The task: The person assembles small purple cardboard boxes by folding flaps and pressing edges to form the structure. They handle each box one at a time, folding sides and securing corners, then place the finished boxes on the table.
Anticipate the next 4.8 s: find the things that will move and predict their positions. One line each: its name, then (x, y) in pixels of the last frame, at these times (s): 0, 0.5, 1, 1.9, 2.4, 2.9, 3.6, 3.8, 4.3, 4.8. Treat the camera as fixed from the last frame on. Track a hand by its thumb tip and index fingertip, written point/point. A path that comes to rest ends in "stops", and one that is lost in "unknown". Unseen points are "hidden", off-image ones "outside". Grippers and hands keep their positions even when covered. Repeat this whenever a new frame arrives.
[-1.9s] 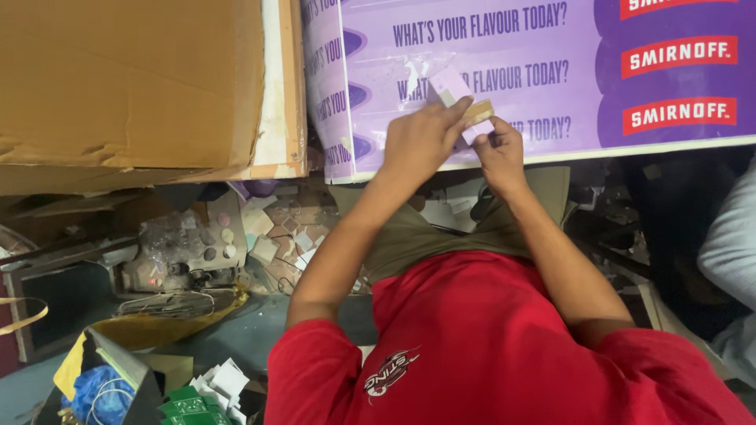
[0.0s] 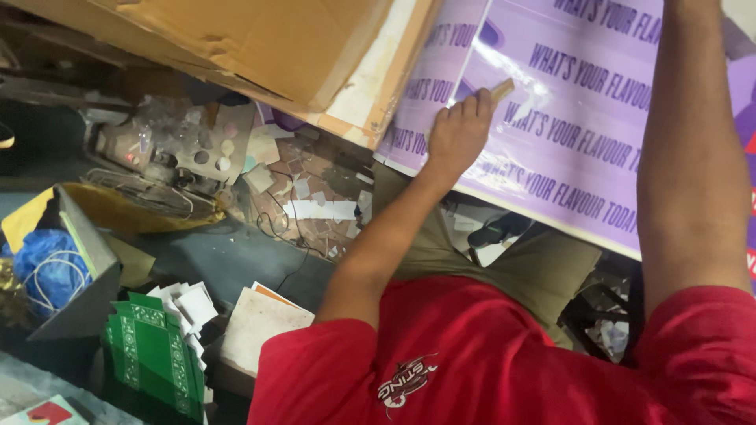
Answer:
flat tool wrapped in brown tape: (501, 91) (502, 91) (500, 91) (482, 100) (508, 12) (555, 18) (617, 25) (610, 32) (594, 49) (581, 79)
small purple cardboard box: hidden hidden hidden hidden hidden (626, 14) (584, 89) (585, 99) (593, 117) (596, 121)
left hand: (488, 105)/(480, 91) (492, 105)/(481, 92) (491, 104)/(480, 92) (475, 118)/(459, 92) (547, 7)/outside unknown

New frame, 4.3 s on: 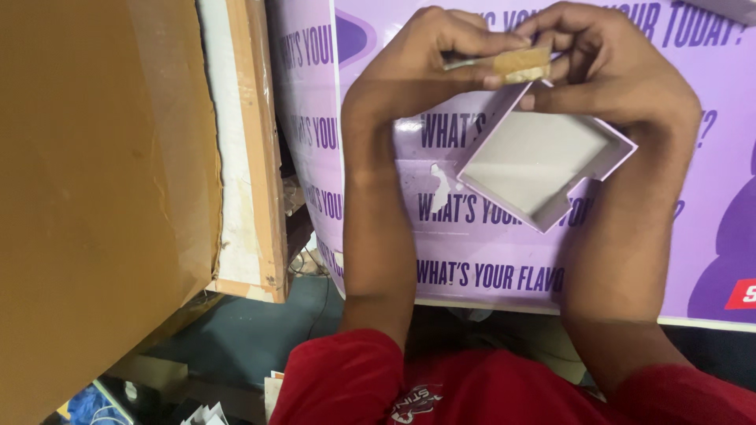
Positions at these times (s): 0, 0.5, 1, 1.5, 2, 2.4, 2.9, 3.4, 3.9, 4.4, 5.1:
flat tool wrapped in brown tape: (514, 65) (510, 109) (511, 104) (515, 91) (513, 88) (520, 93) (522, 87) (525, 80) (528, 57) (529, 52) (541, 48)
small purple cardboard box: (546, 153) (551, 157) (556, 155) (553, 156) (551, 157) (548, 157) (547, 154) (544, 154) (538, 150) (535, 145) (531, 145)
left hand: (503, 93)/(528, 57) (493, 123)/(516, 96) (495, 121)/(520, 90) (500, 106)/(528, 67) (495, 110)/(527, 59) (501, 120)/(533, 75) (502, 117)/(534, 72) (505, 89)/(536, 59) (510, 65)/(536, 26) (513, 58)/(539, 22) (519, 57)/(540, 25)
right hand: (532, 100)/(516, 39) (542, 102)/(526, 61) (550, 100)/(540, 66) (547, 103)/(529, 37) (540, 103)/(527, 32) (535, 101)/(526, 38) (537, 99)/(528, 51) (528, 103)/(533, 64) (524, 98)/(533, 52) (521, 90)/(527, 43) (520, 91)/(522, 34)

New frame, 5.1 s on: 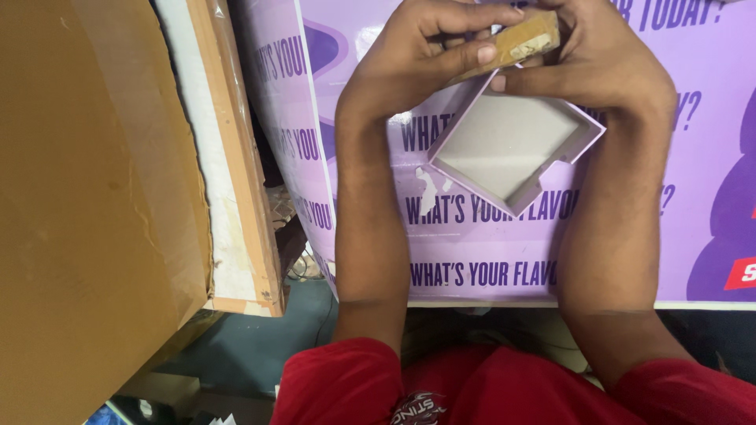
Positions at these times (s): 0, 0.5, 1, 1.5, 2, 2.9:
flat tool wrapped in brown tape: (517, 41) (516, 59) (517, 56) (515, 63) (511, 41) hidden
small purple cardboard box: (516, 139) (516, 141) (529, 144) (573, 130) (543, 127) (510, 45)
left hand: (495, 52)/(515, 17) (495, 65)/(509, 24) (496, 63)/(508, 34) (498, 71)/(514, 38) (489, 44)/(498, 17) outside
right hand: (501, 85)/(497, 27) (495, 90)/(506, 36) (517, 65)/(512, 32) (524, 66)/(492, 33) (564, 14)/(540, 5) (529, 77)/outside

